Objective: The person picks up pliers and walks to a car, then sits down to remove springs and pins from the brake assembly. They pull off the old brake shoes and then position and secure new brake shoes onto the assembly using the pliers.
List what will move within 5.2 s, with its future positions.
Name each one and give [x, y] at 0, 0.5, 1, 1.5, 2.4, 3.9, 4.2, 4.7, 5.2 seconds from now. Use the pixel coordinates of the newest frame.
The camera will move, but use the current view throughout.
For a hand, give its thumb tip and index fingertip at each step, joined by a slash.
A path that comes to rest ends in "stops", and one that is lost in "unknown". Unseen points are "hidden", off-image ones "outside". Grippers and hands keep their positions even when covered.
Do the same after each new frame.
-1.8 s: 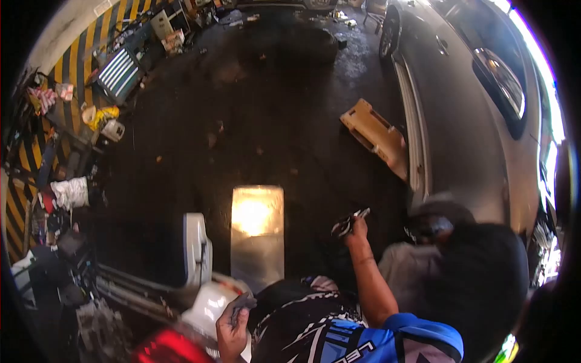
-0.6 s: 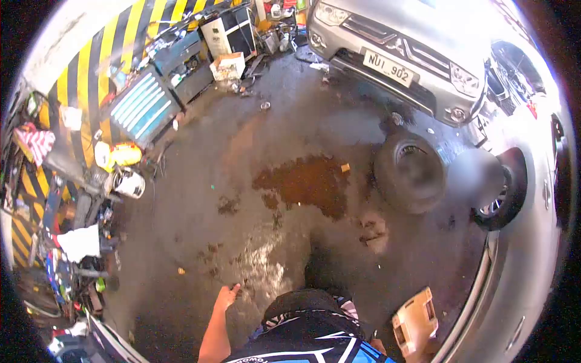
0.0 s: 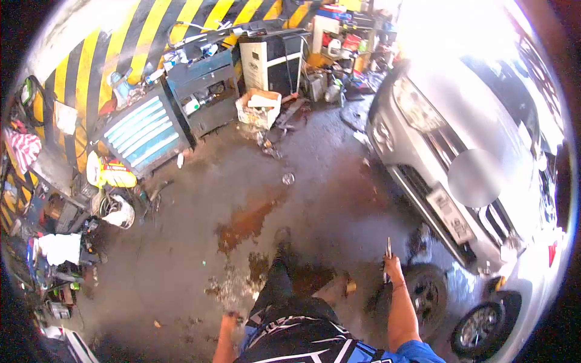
silver locking pliers: [388, 256] [362, 139] [361, 65] [384, 57] [411, 49] [431, 54] [432, 60] [436, 66] [433, 76]
metal combination pliers: hidden hidden hidden hidden [409, 46] [429, 51] [430, 58] [434, 63] [433, 75]
gray sandpaper piece: [237, 319] hidden hidden hidden hidden hidden hidden [433, 64] hidden
left hand: [239, 311]/[239, 312] [244, 149]/[236, 154] [297, 95]/[295, 99] [333, 58]/[329, 61] [379, 47]/[378, 49] [410, 46]/[409, 47] [420, 48]/[418, 49] [434, 63]/[432, 64] [433, 75]/[432, 77]
right hand: [384, 256]/[385, 259] [359, 137]/[362, 143] [358, 65]/[359, 68] [382, 56]/[382, 58] [410, 48]/[410, 49] [430, 54]/[430, 54] [432, 60]/[431, 59] [435, 65]/[434, 65] [433, 75]/[432, 77]

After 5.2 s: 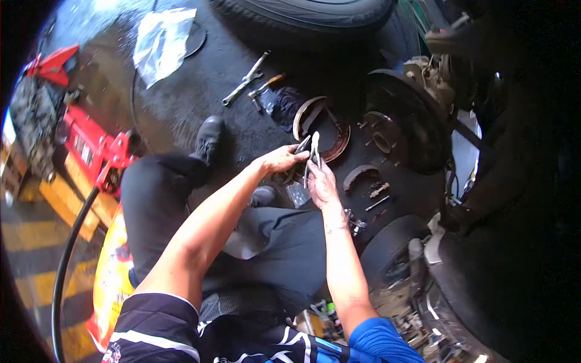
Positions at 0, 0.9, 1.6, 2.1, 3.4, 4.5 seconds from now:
silver locking pliers: [315, 153] [342, 140] [345, 129] [348, 154] hidden [355, 155]
metal combination pliers: [302, 147] [302, 108] [308, 133] stops
gray sandpaper piece: hidden hidden [342, 111] [353, 116] hidden [349, 137]
left hand: [312, 154]/[310, 155] [304, 115]/[292, 110] [351, 123]/[344, 117] [363, 127]/[356, 122] [363, 132]/[357, 132] [360, 138]/[357, 147]
right hand: [311, 161]/[307, 151] [339, 142]/[336, 140] [340, 139]/[343, 135] [341, 162]/[344, 154] [226, 257]/[224, 257] [348, 160]/[351, 159]

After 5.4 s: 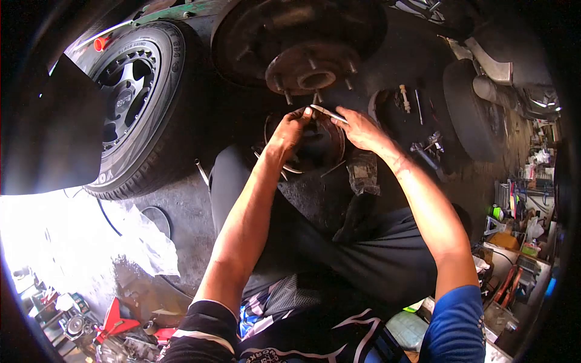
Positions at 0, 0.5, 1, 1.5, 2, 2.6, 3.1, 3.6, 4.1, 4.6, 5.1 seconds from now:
silver locking pliers: [330, 115] [326, 113] [320, 110] stops
metal combination pliers: [281, 171] [281, 171] [281, 171] [261, 160] [276, 127] [286, 121] [288, 115] [295, 123] [295, 120] [292, 117] [280, 120]
gray sandpaper piece: [300, 118] [298, 112] [261, 116] hidden hidden hidden hidden hidden hidden hidden hidden
left hand: [312, 107]/[321, 115] [307, 109]/[304, 109] [272, 109]/[270, 114] [268, 167]/[265, 165] [281, 146]/[283, 128] [293, 134]/[299, 120] [284, 125]/[292, 120] [300, 133]/[306, 129] [305, 128]/[315, 131] [299, 121]/[303, 128] [303, 124]/[300, 130]
right hand: [340, 127]/[332, 116] [330, 119]/[339, 116] [324, 117]/[332, 114] [322, 120]/[328, 110] [323, 118]/[327, 107] [322, 115]/[329, 105] [323, 117]/[329, 103] [323, 116]/[330, 105] [333, 116]/[333, 101] [330, 117]/[332, 102] [324, 116]/[331, 110]

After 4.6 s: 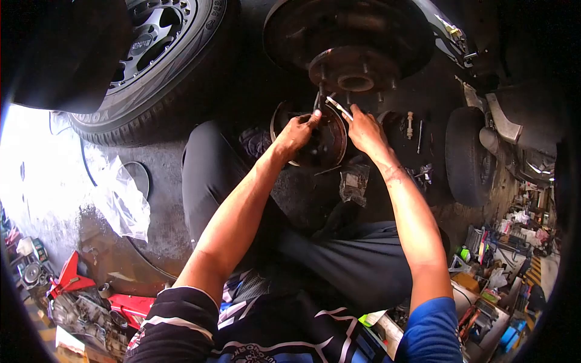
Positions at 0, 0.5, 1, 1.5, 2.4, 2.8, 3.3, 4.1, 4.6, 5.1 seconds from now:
metal combination pliers: [318, 109] [309, 108] [306, 117] [321, 118] [327, 118] [325, 118] [328, 116] [322, 113] [316, 108] [303, 115]
left hand: [322, 115]/[320, 123] [325, 118]/[317, 123] [304, 124]/[309, 126] [329, 134]/[331, 128] [329, 127]/[330, 127] [329, 125]/[337, 126] [332, 112]/[338, 119] [334, 115]/[340, 116] [327, 123]/[322, 109] [313, 127]/[301, 116]

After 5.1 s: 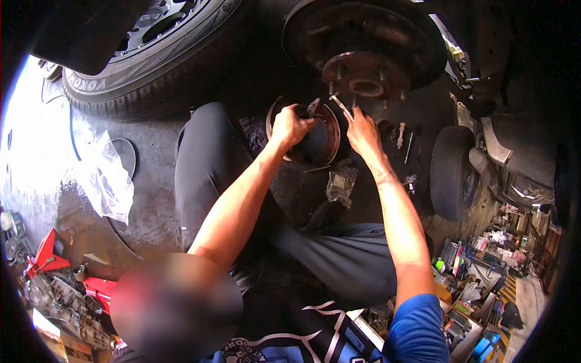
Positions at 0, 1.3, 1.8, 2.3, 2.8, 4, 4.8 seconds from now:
metal combination pliers: [310, 110] [329, 124] [334, 107] [331, 111] [328, 107] [332, 108] [337, 113]
left hand: [315, 124]/[303, 112] [324, 114]/[337, 123] [334, 106]/[340, 111] [331, 101]/[339, 107] [330, 110]/[338, 112] [335, 107]/[340, 115] [330, 101]/[342, 107]
right hand: [350, 120]/[354, 112] [359, 121]/[361, 105] [361, 126]/[362, 103] [353, 107]/[360, 107] [354, 119]/[359, 105] [359, 123]/[362, 106] [352, 122]/[353, 114]

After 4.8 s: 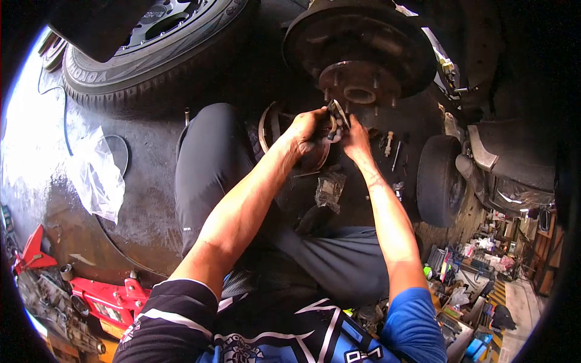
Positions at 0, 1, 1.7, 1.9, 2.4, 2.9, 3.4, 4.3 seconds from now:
silver locking pliers: [342, 114] [350, 119] [347, 113] [353, 116] stops
metal combination pliers: [331, 119] [339, 118] [326, 109] [338, 115] [340, 113] [341, 119] [305, 132] [242, 142]
left hand: [325, 107]/[336, 113] [332, 103]/[342, 109] [332, 112]/[339, 117] [337, 110]/[346, 116] [337, 107]/[346, 115] [335, 105]/[346, 113] [309, 138]/[307, 145] [288, 125]/[265, 105]
right hand: [343, 129]/[345, 121] [355, 131]/[358, 112] [353, 122]/[356, 112] [359, 122]/[359, 110] [366, 128]/[364, 111] [357, 130]/[361, 118] [358, 126]/[360, 116] [361, 126]/[362, 117]

